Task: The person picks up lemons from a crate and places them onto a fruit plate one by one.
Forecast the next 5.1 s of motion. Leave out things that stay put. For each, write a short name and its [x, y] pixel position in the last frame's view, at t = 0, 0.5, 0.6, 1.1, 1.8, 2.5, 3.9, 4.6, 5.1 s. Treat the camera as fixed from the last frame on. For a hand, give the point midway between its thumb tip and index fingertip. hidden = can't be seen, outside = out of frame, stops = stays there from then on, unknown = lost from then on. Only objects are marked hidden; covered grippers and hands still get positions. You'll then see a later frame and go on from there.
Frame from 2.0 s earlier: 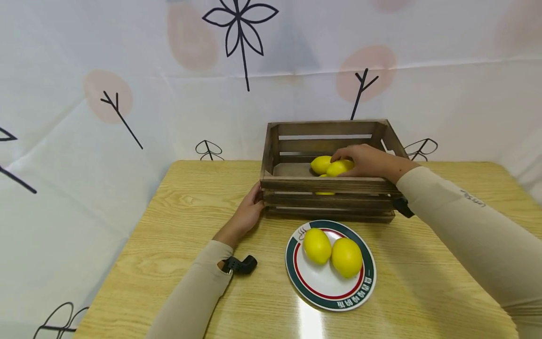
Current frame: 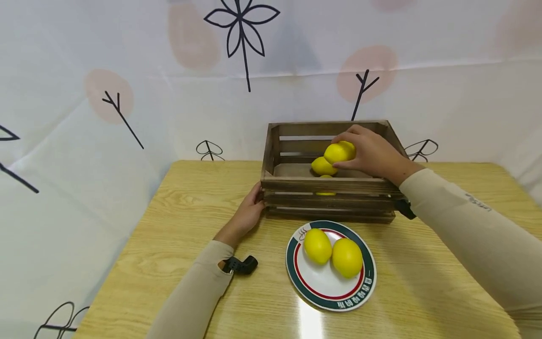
yellow lemon: [340, 153] [342, 146] [343, 145] [344, 153] [340, 184] [335, 213] [329, 229] [328, 235] [328, 235]
right hand: [342, 155] [346, 148] [347, 146] [348, 156] [344, 186] [339, 216] [330, 231] [328, 236] [328, 235]

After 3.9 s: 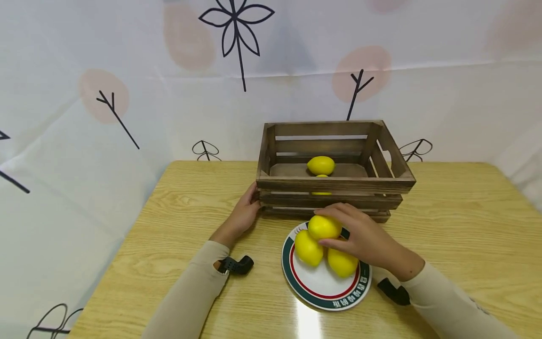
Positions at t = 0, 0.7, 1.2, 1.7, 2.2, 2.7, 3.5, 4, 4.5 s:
right hand: [326, 230] [323, 235] [323, 234] [327, 228] [333, 174] [330, 156] [324, 167] [327, 177] unknown

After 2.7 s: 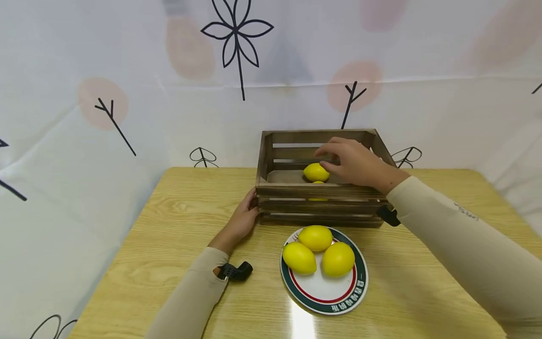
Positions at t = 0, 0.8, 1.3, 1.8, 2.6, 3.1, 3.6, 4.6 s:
yellow lemon: [318, 190] [318, 190] [318, 190] [318, 190] [321, 191] [319, 179] [316, 174] [316, 159]
right hand: [327, 162] [321, 173] [323, 183] unknown

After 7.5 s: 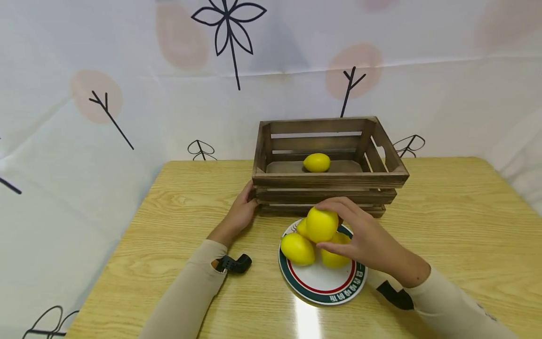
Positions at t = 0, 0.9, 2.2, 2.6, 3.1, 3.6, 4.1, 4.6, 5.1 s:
yellow lemon: [322, 224] [318, 237] [320, 244] [321, 246] [321, 249] [321, 255] stops
right hand: [326, 229] [322, 242] [322, 251] [322, 252] [322, 254] [321, 257] [320, 241] [326, 171] [330, 148]

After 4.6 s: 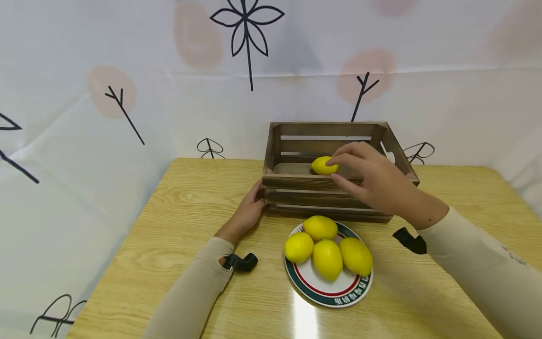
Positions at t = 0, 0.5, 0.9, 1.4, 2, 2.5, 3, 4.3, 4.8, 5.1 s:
yellow lemon: [324, 166] [324, 166] [324, 166] [324, 166] [324, 166] [328, 166] [327, 167] [332, 171] stops
right hand: [339, 174] [342, 152] [336, 151] [332, 166] [334, 171] [338, 169] [335, 171] [338, 172] [335, 179] unknown

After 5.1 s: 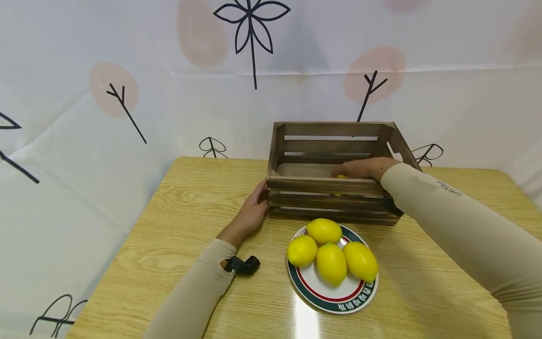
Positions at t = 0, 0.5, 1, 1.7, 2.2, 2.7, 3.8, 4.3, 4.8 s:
yellow lemon: [339, 175] [339, 175] [335, 171] [333, 166] [332, 161] [332, 156] [342, 137] [343, 181] [333, 214]

